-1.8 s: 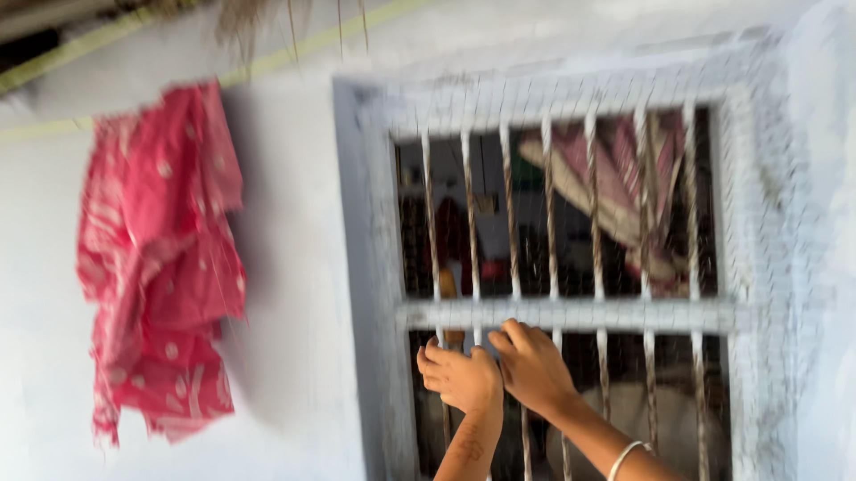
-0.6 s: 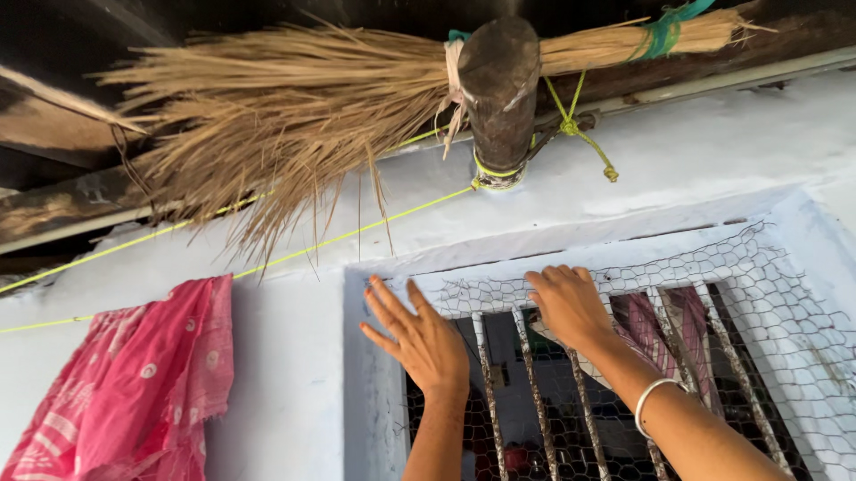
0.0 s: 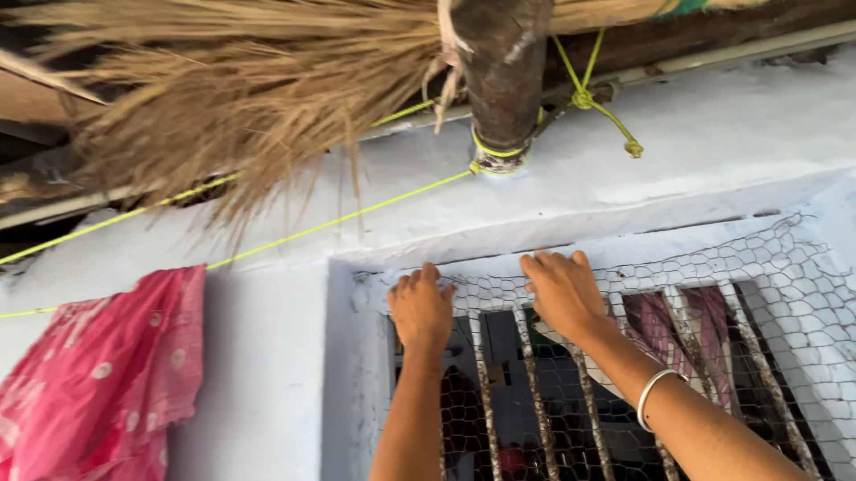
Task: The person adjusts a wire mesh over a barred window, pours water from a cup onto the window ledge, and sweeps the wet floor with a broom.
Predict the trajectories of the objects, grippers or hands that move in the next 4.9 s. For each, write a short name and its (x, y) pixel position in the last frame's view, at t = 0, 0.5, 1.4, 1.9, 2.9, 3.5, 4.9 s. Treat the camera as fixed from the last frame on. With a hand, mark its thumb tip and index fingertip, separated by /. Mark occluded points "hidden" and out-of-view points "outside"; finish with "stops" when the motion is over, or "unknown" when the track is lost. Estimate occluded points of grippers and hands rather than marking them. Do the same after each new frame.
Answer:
hexagonal wire mesh: (629, 414) (613, 412) (591, 402) (583, 391) (575, 399) (586, 401) (602, 405)
left hand: (454, 288)/(436, 280) (439, 284)/(433, 291) (433, 286)/(436, 295) stops
right hand: (538, 289)/(528, 273) (500, 295)/(482, 286) (467, 322)/(462, 296) (464, 323)/(463, 306) (466, 317)/(464, 286) (458, 321)/(465, 293) (475, 317)/(480, 287)

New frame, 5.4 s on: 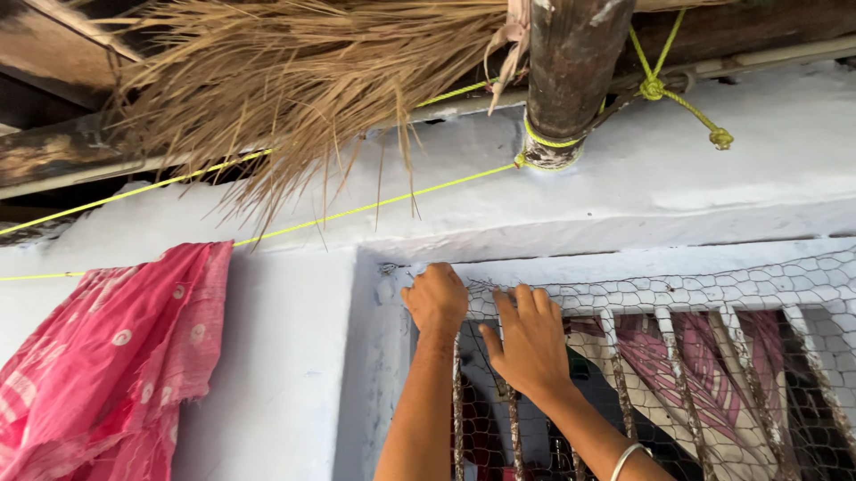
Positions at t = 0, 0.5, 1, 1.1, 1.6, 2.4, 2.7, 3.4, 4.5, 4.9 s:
hexagonal wire mesh: (629, 421) (618, 420) (619, 422) (622, 422) (642, 449) outside outside outside stops
left hand: (449, 278)/(454, 287) (452, 300)/(458, 300) (449, 300)/(462, 302) (452, 299)/(463, 300) (463, 309)/(452, 285) outside outside unknown
right hand: (485, 328)/(501, 294) (497, 306)/(501, 292) (497, 303)/(501, 299) (501, 301)/(501, 300) (518, 307)/(504, 280) outside/(598, 440) outside unknown

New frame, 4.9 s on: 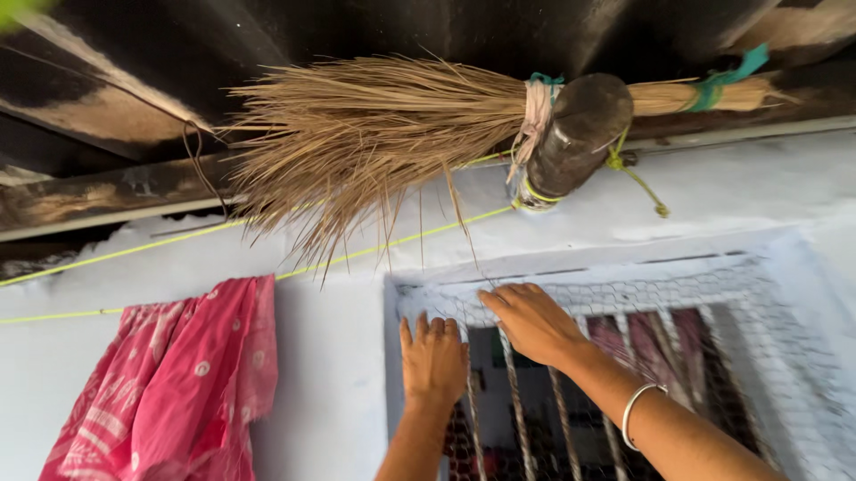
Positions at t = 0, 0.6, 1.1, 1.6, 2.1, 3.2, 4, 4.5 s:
hexagonal wire mesh: (609, 408) (592, 387) (597, 388) stops
left hand: (462, 346)/(448, 322) (445, 307)/(426, 290) (475, 306)/(470, 295) (471, 298)/(473, 298) (479, 300)/(481, 284) (482, 295)/(481, 291) (479, 292)/(476, 291) (475, 298)/(470, 295)
right hand: (502, 319)/(483, 292) (493, 300)/(497, 296) (504, 297)/(506, 294) (497, 307)/(492, 290) (491, 302)/(496, 292) (501, 302)/(501, 297) (502, 299)/(509, 294) (502, 308)/(501, 293)

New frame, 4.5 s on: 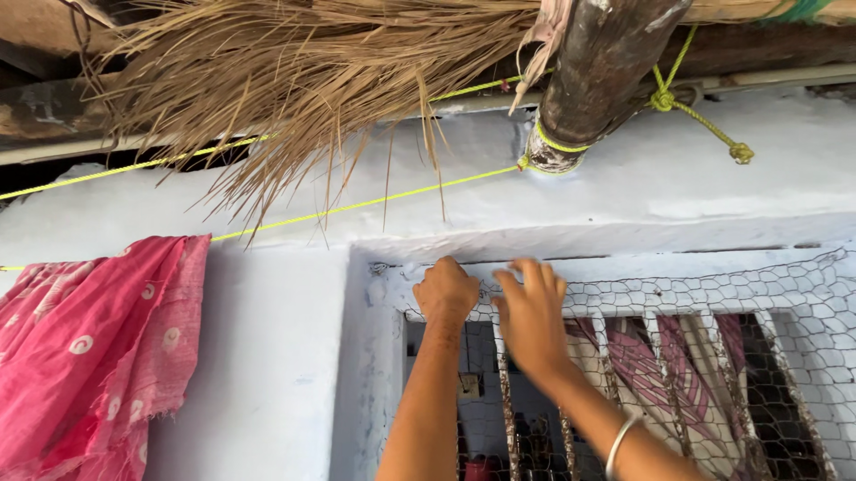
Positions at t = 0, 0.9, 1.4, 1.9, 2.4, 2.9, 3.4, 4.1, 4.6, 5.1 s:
hexagonal wire mesh: (629, 414) (641, 418) (647, 414) (647, 419) (646, 421) (650, 435) outside stops
left hand: (469, 284)/(464, 280) (482, 278)/(473, 271) (476, 299)/(479, 290) (480, 297)/(493, 290) (479, 314)/(491, 298) (474, 314)/(489, 300) (490, 475)/(511, 422) outside outside unknown
right hand: (500, 299)/(499, 279) (485, 325)/(496, 300) (491, 336)/(502, 300) (488, 337)/(505, 303) (487, 330)/(506, 298) (488, 338)/(505, 299) (526, 451)/(531, 384) outside unknown

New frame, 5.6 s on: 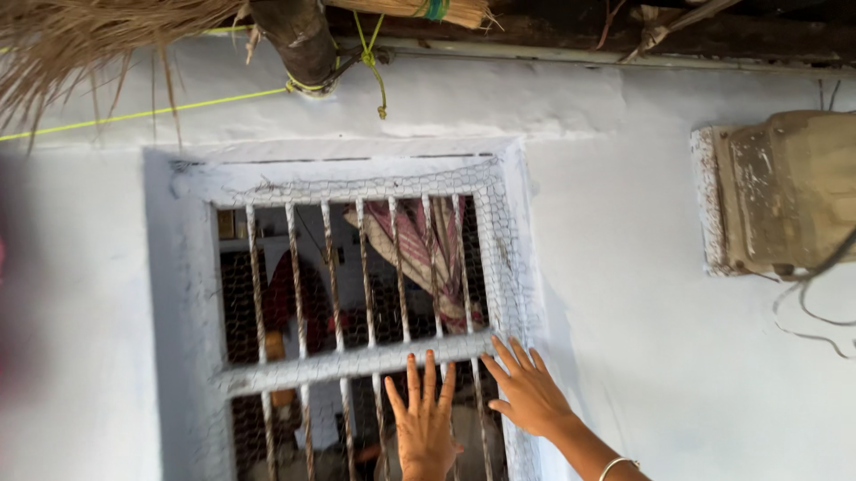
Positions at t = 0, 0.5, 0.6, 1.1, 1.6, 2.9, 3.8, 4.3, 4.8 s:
left hand: (467, 456)/(448, 364) (446, 361)/(453, 341) (449, 367)/(454, 347) (435, 416)/(445, 366) (380, 422)/(381, 380) outside outside outside outside
right hand: (491, 405)/(487, 356) (468, 334)/(481, 285) (473, 334)/(484, 290) (479, 348)/(483, 300) (430, 438)/(437, 394) outside outside outside outside

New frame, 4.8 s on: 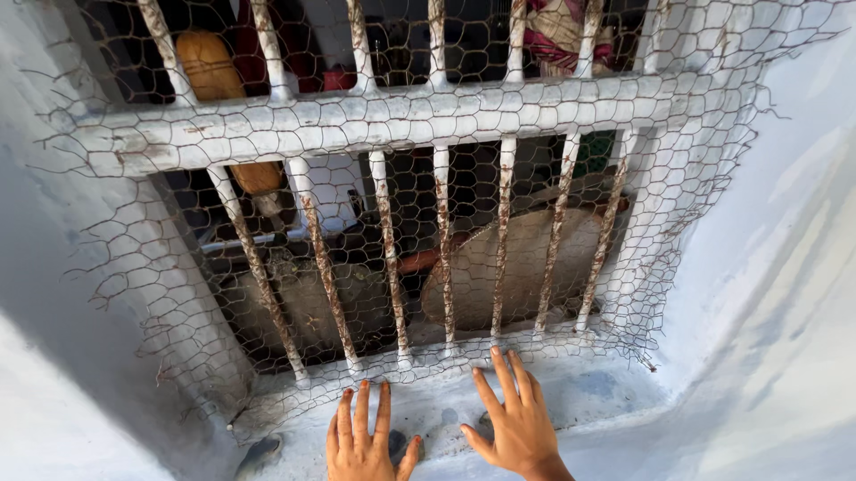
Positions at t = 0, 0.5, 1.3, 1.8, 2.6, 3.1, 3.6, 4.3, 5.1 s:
left hand: (414, 436)/(385, 388) (411, 445)/(382, 390) outside outside unknown
right hand: (463, 424)/(478, 369) (463, 425)/(483, 362) outside outside unknown

